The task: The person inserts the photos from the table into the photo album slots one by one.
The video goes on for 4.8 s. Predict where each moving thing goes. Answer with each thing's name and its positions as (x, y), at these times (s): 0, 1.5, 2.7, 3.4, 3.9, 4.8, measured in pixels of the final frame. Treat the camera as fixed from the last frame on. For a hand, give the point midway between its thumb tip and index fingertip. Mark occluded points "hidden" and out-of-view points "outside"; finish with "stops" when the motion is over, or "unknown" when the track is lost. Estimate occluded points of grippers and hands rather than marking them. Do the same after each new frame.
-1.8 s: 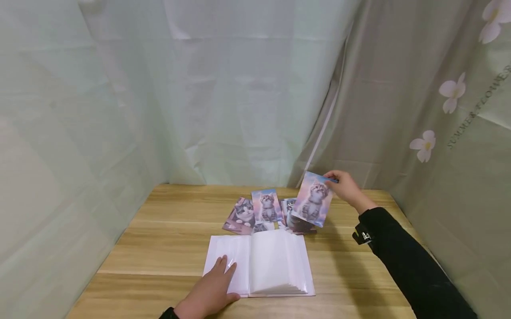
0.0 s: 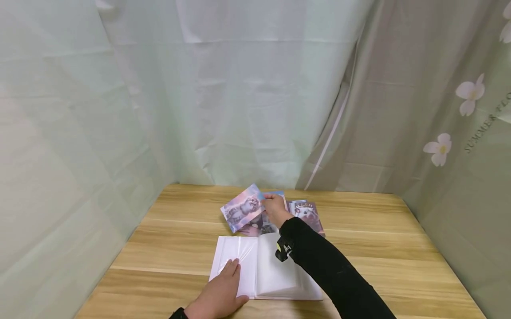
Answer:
pastel pink and blue kitten photo: (244, 208) (249, 219) (243, 229) (242, 238) (242, 242) (240, 251)
right hand: (253, 200) (256, 205) (243, 210) (241, 219) (242, 222) (240, 229)

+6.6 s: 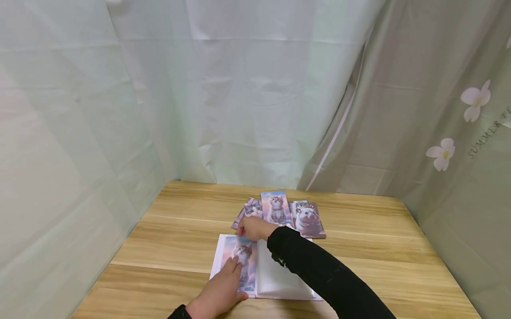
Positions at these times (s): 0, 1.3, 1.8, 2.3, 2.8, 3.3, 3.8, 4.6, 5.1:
right hand: (233, 237) (247, 224) (267, 211) (297, 206) (301, 208) (301, 214) (300, 211) (305, 199) (304, 192)

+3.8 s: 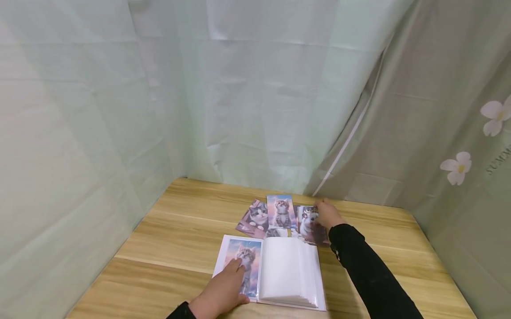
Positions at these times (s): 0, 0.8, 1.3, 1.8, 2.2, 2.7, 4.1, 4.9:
white kitten with crown photo: (313, 224) (316, 222) (315, 216) (313, 209) (296, 206) (285, 207) (286, 210) (286, 219)
left hand: (238, 286) (239, 279) (258, 277) (276, 286) stops
right hand: (306, 216) (312, 205) (311, 198) (311, 191) (299, 189) (293, 195) (295, 201) (292, 205)

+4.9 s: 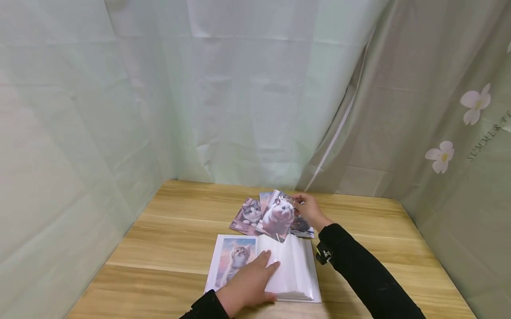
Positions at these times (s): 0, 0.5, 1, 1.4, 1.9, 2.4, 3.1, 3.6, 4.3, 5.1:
white kitten with crown photo: (277, 215) (279, 215) (277, 214) (277, 215) (277, 215) (277, 222) (278, 231) (277, 238) (277, 244) (277, 245)
right hand: (284, 202) (283, 198) (279, 196) (277, 196) (275, 196) (272, 203) (272, 211) (271, 218) (272, 224) (273, 219)

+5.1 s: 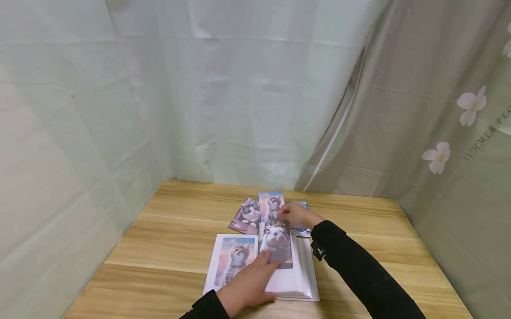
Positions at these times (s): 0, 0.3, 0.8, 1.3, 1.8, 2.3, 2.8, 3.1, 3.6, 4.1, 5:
white kitten with crown photo: (276, 244) (276, 244) (276, 244) (275, 248) (276, 255) (276, 259) (276, 261) (276, 262) (276, 262) (276, 260) hidden
white photo album sleeve page: (279, 264) (279, 264) (279, 264) (279, 264) (279, 264) (279, 264) (279, 264) (279, 264) (279, 262) (275, 260) (255, 255)
right hand: (272, 219) (268, 219) (266, 223) (266, 225) (267, 229) (265, 232) (266, 236) (266, 236) (269, 232) (276, 227) (286, 221)

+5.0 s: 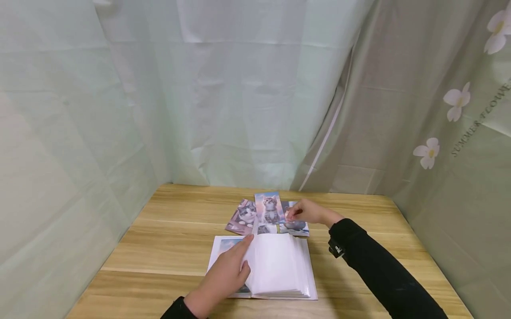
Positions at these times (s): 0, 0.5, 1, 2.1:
white photo album sleeve page: (252, 255) (238, 258) (235, 265) (235, 266)
left hand: (240, 249) (218, 259) (215, 278) (218, 280)
right hand: (282, 221) (286, 222) (288, 220) (290, 203)

